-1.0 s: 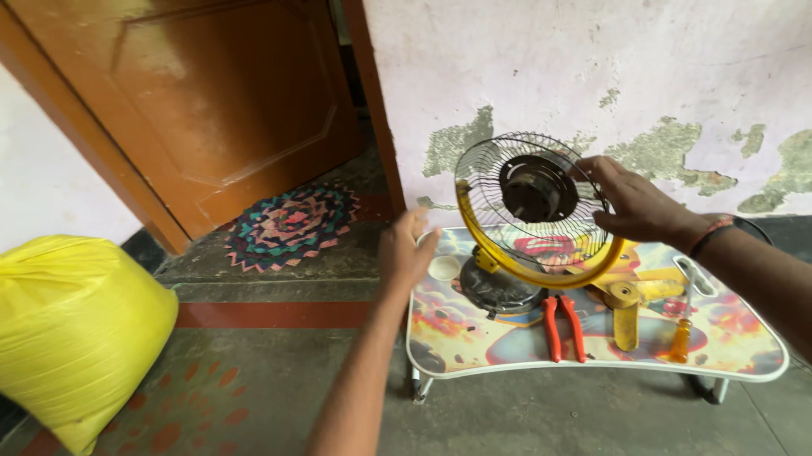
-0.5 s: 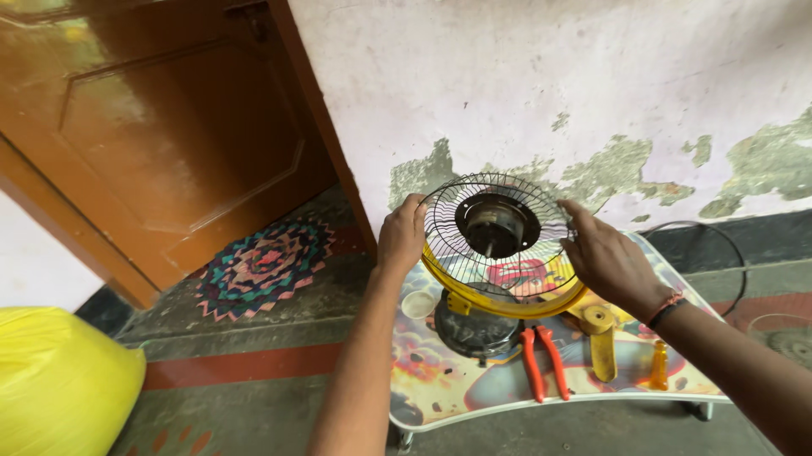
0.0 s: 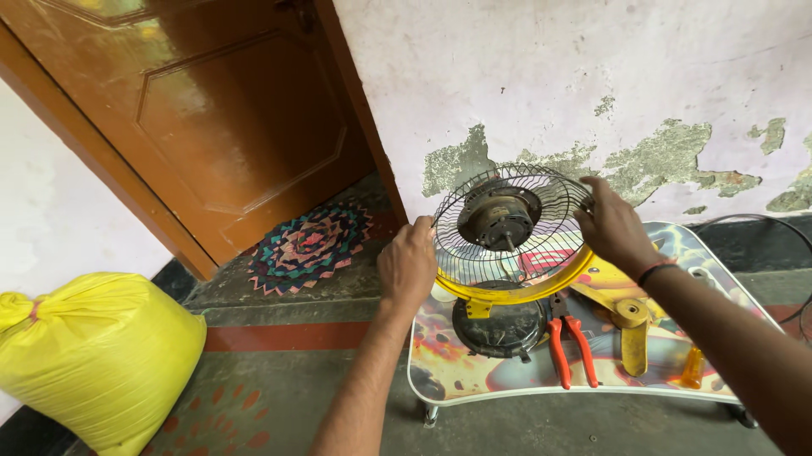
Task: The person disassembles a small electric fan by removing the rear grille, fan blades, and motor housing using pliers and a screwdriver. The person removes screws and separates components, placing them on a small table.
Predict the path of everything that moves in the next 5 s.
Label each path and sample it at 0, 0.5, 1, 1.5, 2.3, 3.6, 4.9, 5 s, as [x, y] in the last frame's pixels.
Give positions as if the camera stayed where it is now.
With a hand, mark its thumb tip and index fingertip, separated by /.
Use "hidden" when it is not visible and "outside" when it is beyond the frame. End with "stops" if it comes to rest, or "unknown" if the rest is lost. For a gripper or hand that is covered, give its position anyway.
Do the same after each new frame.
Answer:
yellow three-blade fan propeller: [631, 313] [631, 313] [631, 313] [631, 313] [631, 313] [619, 305] [575, 360] [585, 355]
left hand: [433, 233]/[429, 220] [488, 187]/[457, 163] [508, 184]/[487, 179] [506, 172]/[488, 175] [491, 455]/[488, 435] outside [583, 390]/[579, 382] [587, 397]/[587, 389]
right hand: [578, 212]/[591, 181] [482, 348]/[479, 318] [485, 352]/[484, 325] [485, 349]/[484, 322] [479, 359]/[482, 326] [633, 337]/[643, 335] [624, 396]/[613, 354] [616, 398]/[609, 349]

